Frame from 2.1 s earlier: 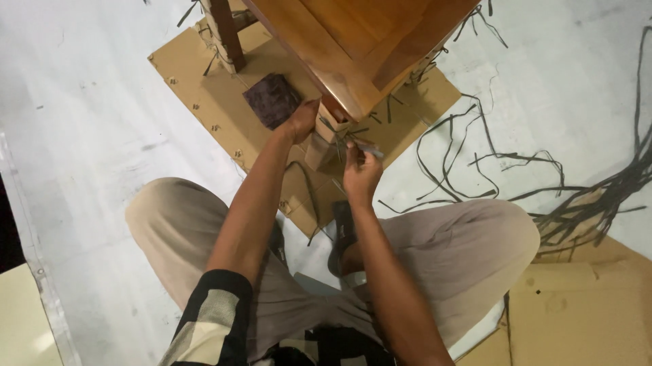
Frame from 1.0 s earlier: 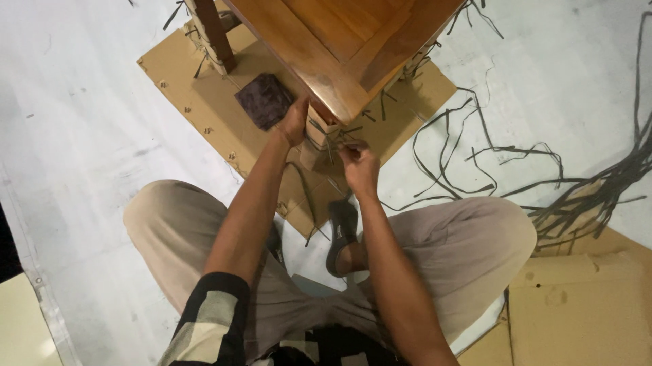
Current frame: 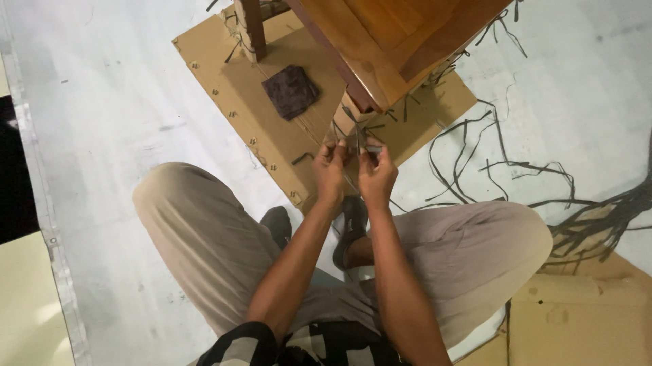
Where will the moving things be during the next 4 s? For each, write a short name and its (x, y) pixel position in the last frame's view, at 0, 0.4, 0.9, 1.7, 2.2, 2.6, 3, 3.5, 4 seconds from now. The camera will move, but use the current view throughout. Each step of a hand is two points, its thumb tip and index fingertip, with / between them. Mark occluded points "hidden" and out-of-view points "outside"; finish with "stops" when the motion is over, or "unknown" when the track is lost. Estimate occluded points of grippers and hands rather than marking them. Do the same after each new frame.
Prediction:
left hand: (343, 140)/(346, 147) (341, 143)/(345, 149) (350, 146)/(350, 152) (351, 147)/(348, 149) (351, 148)/(349, 147) (343, 160)/(346, 156) (332, 155)/(336, 157) (338, 138)/(345, 144) (343, 149)/(343, 140)
right hand: (359, 152)/(367, 144) (379, 143)/(369, 142) (369, 144)/(370, 146) (352, 161)/(357, 155) (354, 156)/(356, 150) (354, 149)/(351, 143) (349, 150)/(344, 145) stops

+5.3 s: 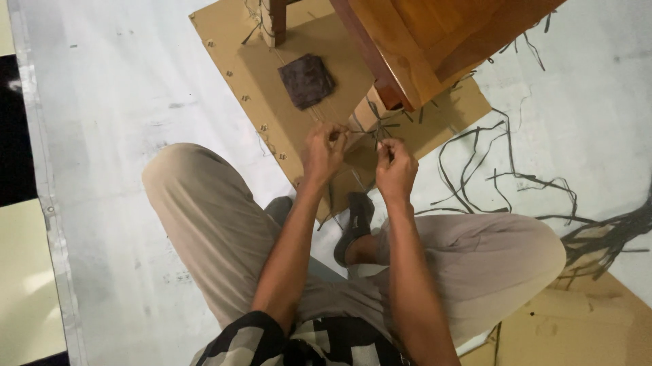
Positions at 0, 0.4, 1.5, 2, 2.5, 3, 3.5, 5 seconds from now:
left hand: (344, 134)/(344, 132) (353, 133)/(354, 133) (365, 139)/(357, 132) (366, 139)/(360, 135) (364, 138)/(362, 131) (363, 137)/(364, 138) (361, 138)/(363, 137) (360, 142)/(362, 137)
right hand: (381, 146)/(383, 144) (375, 151)/(373, 148) (372, 148)/(368, 147) (370, 150)/(363, 149) (372, 148)/(366, 145) (368, 151)/(365, 146) (369, 140)/(374, 139) (366, 144)/(365, 139)

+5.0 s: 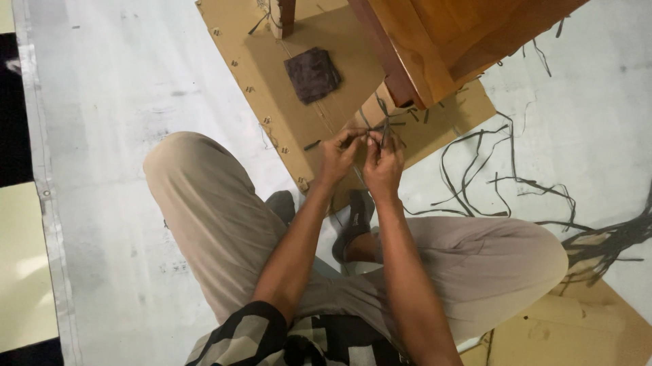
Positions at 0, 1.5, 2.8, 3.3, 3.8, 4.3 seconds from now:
black rubber tie strip: (315, 143) (315, 143) (331, 171) (347, 158) (352, 157) (366, 142)
left hand: (362, 138)/(365, 133) (361, 136)/(361, 131) (333, 165)/(330, 166) (335, 147)/(335, 145) (352, 151)/(348, 153) (332, 120)/(333, 126)
right hand: (369, 140)/(368, 135) (387, 142)/(389, 141) (342, 182)/(344, 178) (356, 173)/(357, 170) (361, 161)/(358, 159) (414, 158)/(413, 160)

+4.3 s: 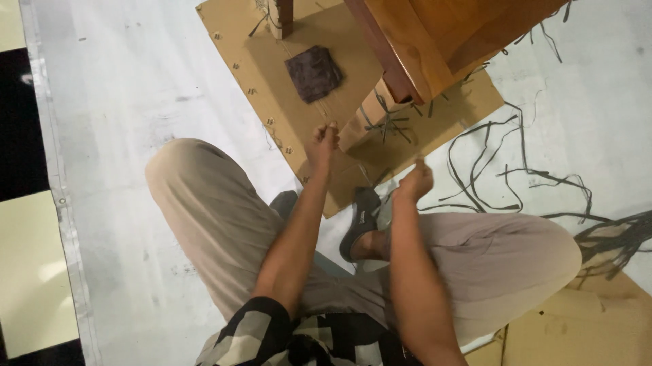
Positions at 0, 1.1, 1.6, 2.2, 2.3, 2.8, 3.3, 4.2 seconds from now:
black rubber tie strip: (369, 145) (362, 131) (350, 138) stops
left hand: (334, 124)/(335, 130) (338, 126)/(338, 125) (349, 144)/(344, 147) (354, 146)/(350, 148) (353, 147)/(349, 148) (353, 149)/(350, 148) (350, 149)/(349, 147) (347, 143)/(351, 142)
right hand: (420, 159)/(419, 161) (386, 136)/(386, 141) (365, 145)/(364, 146) (358, 149)/(359, 149) (356, 147)/(357, 147) (360, 150)/(359, 149) (351, 159)/(357, 149) (361, 148)/(357, 145)

